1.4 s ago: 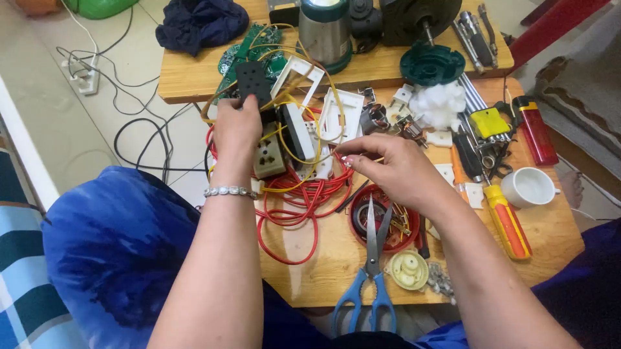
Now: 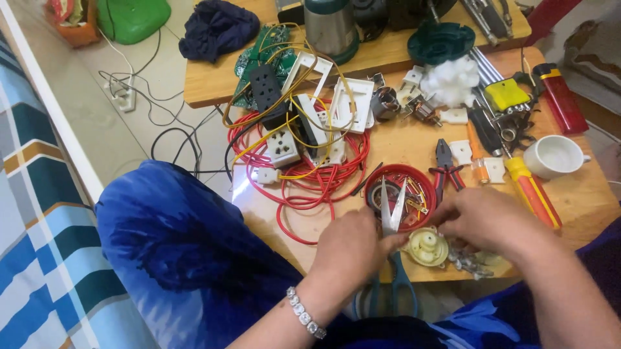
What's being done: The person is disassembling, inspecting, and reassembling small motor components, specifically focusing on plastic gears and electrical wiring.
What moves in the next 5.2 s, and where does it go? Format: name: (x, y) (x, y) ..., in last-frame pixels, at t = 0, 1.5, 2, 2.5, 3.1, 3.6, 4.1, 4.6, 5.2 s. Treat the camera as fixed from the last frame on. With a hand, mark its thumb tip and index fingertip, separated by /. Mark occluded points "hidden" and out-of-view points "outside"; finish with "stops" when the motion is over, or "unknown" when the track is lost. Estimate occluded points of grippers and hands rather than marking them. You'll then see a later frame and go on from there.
blue-handled scissors: (389, 238) (368, 220) (352, 206) (384, 170) (488, 158) (476, 160) stops
cream plastic gear housing: (427, 246) (451, 200) (445, 196) stops
left hand: (403, 240)/(369, 233) (377, 212)/(365, 199) (362, 197)/(353, 191) (379, 151)/(384, 167) (386, 182)/(385, 183) (386, 183)/(378, 187) (399, 200)/(395, 199) (423, 253)/(409, 230) (414, 237)/(409, 227)
right hand: (446, 236)/(436, 232) (472, 196)/(476, 193) (470, 190)/(473, 197) (398, 193)/(390, 190) (505, 163)/(516, 147) (451, 205)/(443, 187) (469, 182)/(468, 172) (456, 199)/(454, 190) (462, 192)/(461, 181)

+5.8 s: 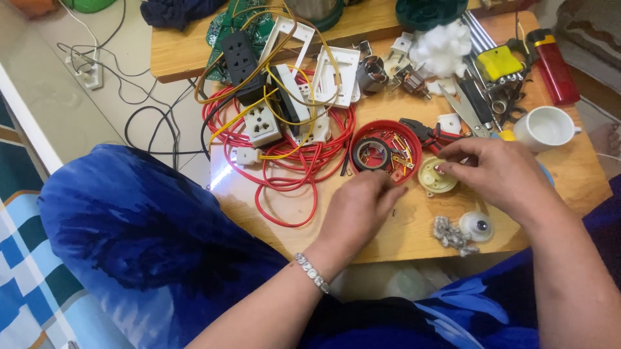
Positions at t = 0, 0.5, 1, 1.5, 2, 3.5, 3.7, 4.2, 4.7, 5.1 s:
cream plastic gear housing: (437, 174) (421, 182) (421, 182) (421, 182) (421, 182) (369, 198) (364, 191) (361, 194) (363, 189) (370, 193)
black electrical tape roll: (371, 155) (371, 155) (363, 143) (461, 89) (447, 97) stops
left hand: (401, 192)/(390, 192) (331, 152)/(334, 157) (346, 156)/(345, 145) (353, 168)/(355, 156) (356, 168)/(357, 164) (352, 155)/(359, 155) (354, 158)/(357, 157) (381, 189)/(359, 165) (380, 214)/(352, 164) (382, 212)/(368, 166)
right hand: (445, 170)/(448, 156) (415, 144)/(428, 149) (382, 131)/(390, 133) (485, 86)/(505, 90) (473, 127)/(476, 117) (373, 219)/(382, 181) (374, 213)/(376, 172) (444, 187)/(440, 174) (416, 202)/(410, 194) (396, 190)/(393, 179)

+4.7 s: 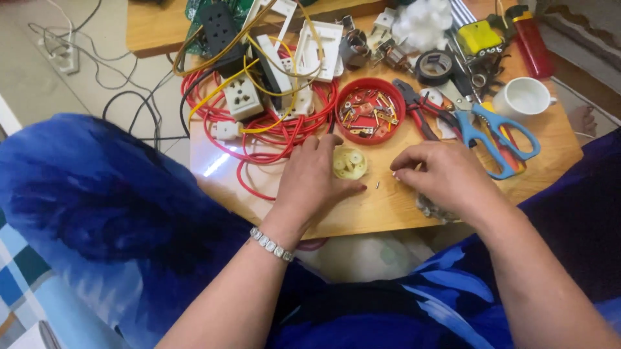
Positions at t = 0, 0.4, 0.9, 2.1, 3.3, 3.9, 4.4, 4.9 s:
cream plastic gear housing: (348, 163) (354, 167) (353, 170) (355, 169) (352, 165) (350, 161) (349, 149) (332, 147)
left hand: (366, 191)/(337, 142) (368, 188)/(354, 143) (367, 184)/(354, 141) (368, 187)/(362, 138) (364, 179)/(362, 130) (356, 180)/(363, 129) (347, 174)/(369, 127) (343, 165)/(325, 147)
right hand: (402, 178)/(395, 170) (381, 167)/(378, 156) (366, 177)/(361, 158) (404, 152)/(407, 134) (408, 143)/(408, 137) (414, 144)/(413, 133) (388, 154)/(382, 144) (375, 169)/(368, 158)

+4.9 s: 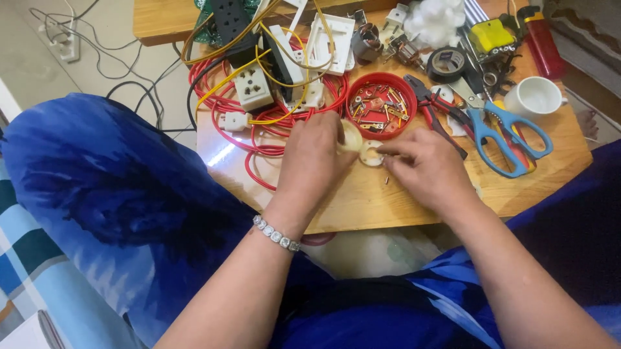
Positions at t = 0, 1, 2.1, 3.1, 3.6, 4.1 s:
cream plastic gear housing: (348, 139) (344, 160) (399, 121) (459, 98) stops
cream gear carrier disc with metal hub: (472, 195) (472, 195) hidden (467, 196) (458, 130) (447, 121)
left hand: (357, 159)/(339, 140) (337, 158)/(333, 140) (365, 135)/(358, 113) (367, 164)/(358, 141) (367, 166)/(358, 139) (374, 165)/(362, 143)
right hand: (388, 163)/(381, 152) (368, 182)/(372, 165) (415, 129)/(417, 122) (452, 191)/(477, 190) (473, 140)/(469, 128) (457, 136)/(448, 112)

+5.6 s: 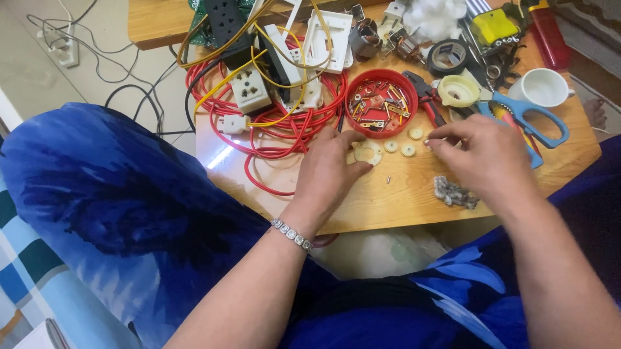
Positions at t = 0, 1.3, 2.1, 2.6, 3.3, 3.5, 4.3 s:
cream gear carrier disc with metal hub: hidden hidden (445, 145) (432, 139) (375, 154) (376, 155) (378, 159)
left hand: (366, 169)/(361, 140) (368, 172)/(360, 142) (382, 158)/(366, 135) (370, 163)/(359, 138) (384, 161)/(367, 137) (393, 180)/(370, 139) (386, 145)/(376, 135)
right hand: (435, 146)/(436, 144) (411, 154)/(411, 148) (452, 145)/(473, 130) (419, 157)/(447, 128) (402, 171)/(407, 143) (413, 165)/(418, 147) (406, 160)/(411, 141)

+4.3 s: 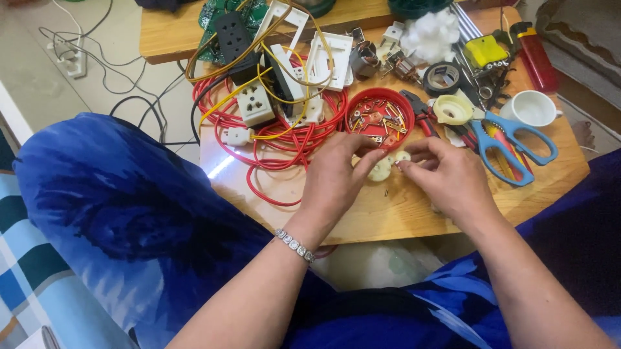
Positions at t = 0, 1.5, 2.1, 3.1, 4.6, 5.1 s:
cream gear carrier disc with metal hub: (378, 169) (378, 169) (378, 169) (379, 162) (378, 160) (379, 152)
small cream plastic gear: (402, 158) (380, 147) (388, 151) (391, 150) (384, 154) (387, 148)
left hand: (385, 156)/(375, 146) (373, 144)/(377, 141) (376, 144)/(382, 142) (387, 180)/(373, 151) (385, 177)/(375, 146) (393, 171)/(377, 138)
right hand: (403, 171)/(408, 153) (394, 151)/(390, 135) (397, 146)/(390, 153) (399, 158)/(399, 151) (392, 162)/(388, 158) (395, 154)/(390, 149)

